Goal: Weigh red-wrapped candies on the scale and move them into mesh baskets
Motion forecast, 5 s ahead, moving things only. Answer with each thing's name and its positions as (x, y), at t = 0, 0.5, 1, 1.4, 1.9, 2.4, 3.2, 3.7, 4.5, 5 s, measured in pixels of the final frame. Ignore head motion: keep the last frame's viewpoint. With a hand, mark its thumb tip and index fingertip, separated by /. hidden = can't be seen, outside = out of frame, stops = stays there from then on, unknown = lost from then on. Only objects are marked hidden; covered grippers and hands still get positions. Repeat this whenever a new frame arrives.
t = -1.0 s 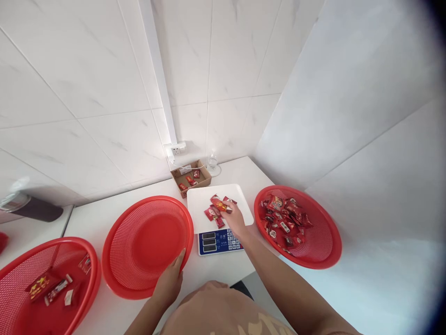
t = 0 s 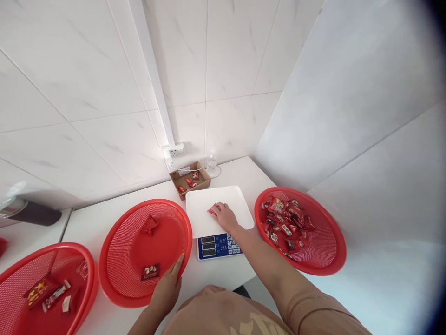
red mesh basket: (145, 252) (143, 251) (137, 242) stops
bunch of red-wrapped candies: (215, 209) (166, 222) (146, 241) stops
left hand: (178, 277)/(181, 255) (177, 275)/(179, 254) (174, 261)/(174, 244) (180, 255)/(175, 239) (182, 252)/(178, 237) (184, 258)/(182, 242) (185, 265)/(188, 251) (188, 262)/(189, 250) (189, 251)/(190, 243) (190, 251)/(190, 243)
right hand: (212, 214)/(211, 210) (180, 208)/(179, 199) (276, 212)/(285, 209) (263, 223)/(272, 215) (283, 224)/(284, 223) unknown

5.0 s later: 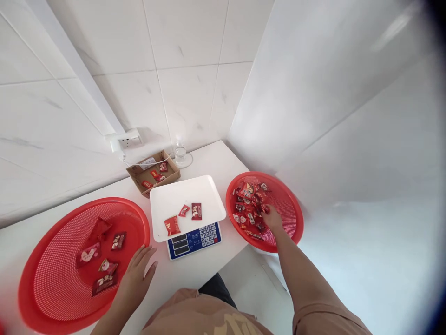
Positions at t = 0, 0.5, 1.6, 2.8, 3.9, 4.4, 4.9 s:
handful of red-wrapped candies: (263, 210) (237, 223) (179, 288) (160, 294) (156, 295) stops
red and white candy: hidden hidden hidden hidden hidden (248, 204) (201, 235)
left hand: (154, 262)/(156, 251) (163, 265)/(167, 251) (177, 292)/(178, 272) (163, 273)/(167, 274) (162, 278)/(167, 266) (162, 278)/(165, 267) (159, 280)/(162, 269)
right hand: (262, 212)/(265, 205) (233, 219)/(235, 213) (178, 299)/(175, 287) (189, 213)/(188, 205) (234, 220)/(232, 214) (243, 207)/(244, 204) (199, 234)/(200, 230)

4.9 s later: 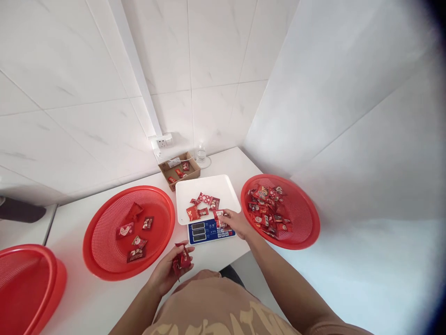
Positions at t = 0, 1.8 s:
handful of red-wrapped candies: (182, 260) (180, 250)
red and white candy: (220, 219) (235, 241)
left hand: (185, 246)/(187, 241) (177, 248)/(176, 240)
right hand: (218, 217)/(218, 216) (294, 218)/(290, 209)

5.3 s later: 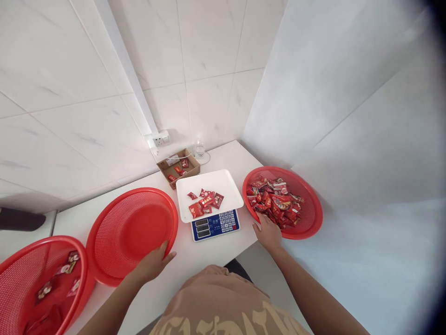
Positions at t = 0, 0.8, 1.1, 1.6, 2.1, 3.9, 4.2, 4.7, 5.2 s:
orange-red square candy packet: (196, 209) (178, 207) (155, 227) hidden hidden hidden hidden hidden hidden
small red candy: (192, 195) (192, 195) (192, 195) (174, 200) (145, 226) hidden hidden hidden hidden
handful of red-wrapped candies: (207, 200) (207, 200) (207, 200) (207, 200) (205, 202) (153, 223) stops
left hand: (175, 246)/(171, 252) (185, 210)/(187, 202) (184, 207)/(186, 199) (177, 205)/(180, 201) (171, 228)/(168, 217) (170, 236)/(179, 225) stops
right hand: (256, 222)/(257, 213) (255, 222)/(257, 213) (255, 222)/(257, 213) (255, 222)/(258, 213) (200, 215)/(202, 196) (283, 205)/(290, 198) (292, 199)/(294, 200) (305, 191)/(297, 193) (274, 190)/(274, 189)

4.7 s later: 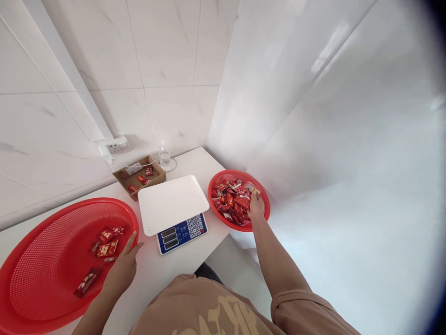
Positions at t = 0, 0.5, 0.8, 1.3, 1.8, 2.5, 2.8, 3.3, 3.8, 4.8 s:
red packet with white stripe: hidden (228, 199) (178, 194) stops
handful of red-wrapped candies: hidden hidden hidden hidden hidden hidden (236, 200) (167, 237) (176, 223) (185, 207)
small orange candy: hidden hidden hidden hidden hidden hidden hidden (179, 229) (184, 214) (203, 206)
dark red candy with white lettering: hidden hidden hidden hidden hidden hidden hidden hidden (155, 236) (141, 255)
red and gold candy: hidden hidden hidden hidden hidden hidden hidden hidden (162, 242) (147, 271)
right hand: (256, 191)/(250, 193) (233, 192)/(233, 191) (217, 191)/(218, 185) (224, 199)/(232, 190) (223, 194)/(232, 187) unknown

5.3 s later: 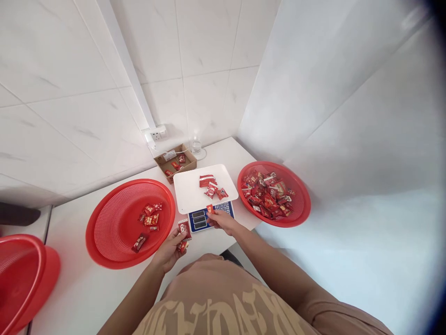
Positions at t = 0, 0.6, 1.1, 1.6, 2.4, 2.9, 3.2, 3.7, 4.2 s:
small orange candy: (210, 208) (192, 193) stops
dark red candy with white lettering: (184, 229) (206, 222) (206, 204) stops
red and gold candy: (182, 247) (192, 250) (191, 244) (196, 240) (198, 243) (198, 241) (202, 243) (245, 192) hidden
left hand: (188, 232)/(185, 231) (199, 237)/(197, 233) (192, 242)/(190, 231) (199, 240)/(195, 229) (197, 235)/(194, 238) (197, 237)/(195, 241) (199, 239)/(197, 244) (192, 233)/(192, 236) (191, 234)/(190, 237)
right hand: (206, 213)/(208, 215) (209, 219)/(211, 221) (210, 210)/(211, 214) (197, 244)/(200, 247) (202, 244)/(204, 244) (201, 242)/(205, 243) (204, 244)/(207, 245) (244, 198)/(241, 201) (209, 206)/(210, 191)

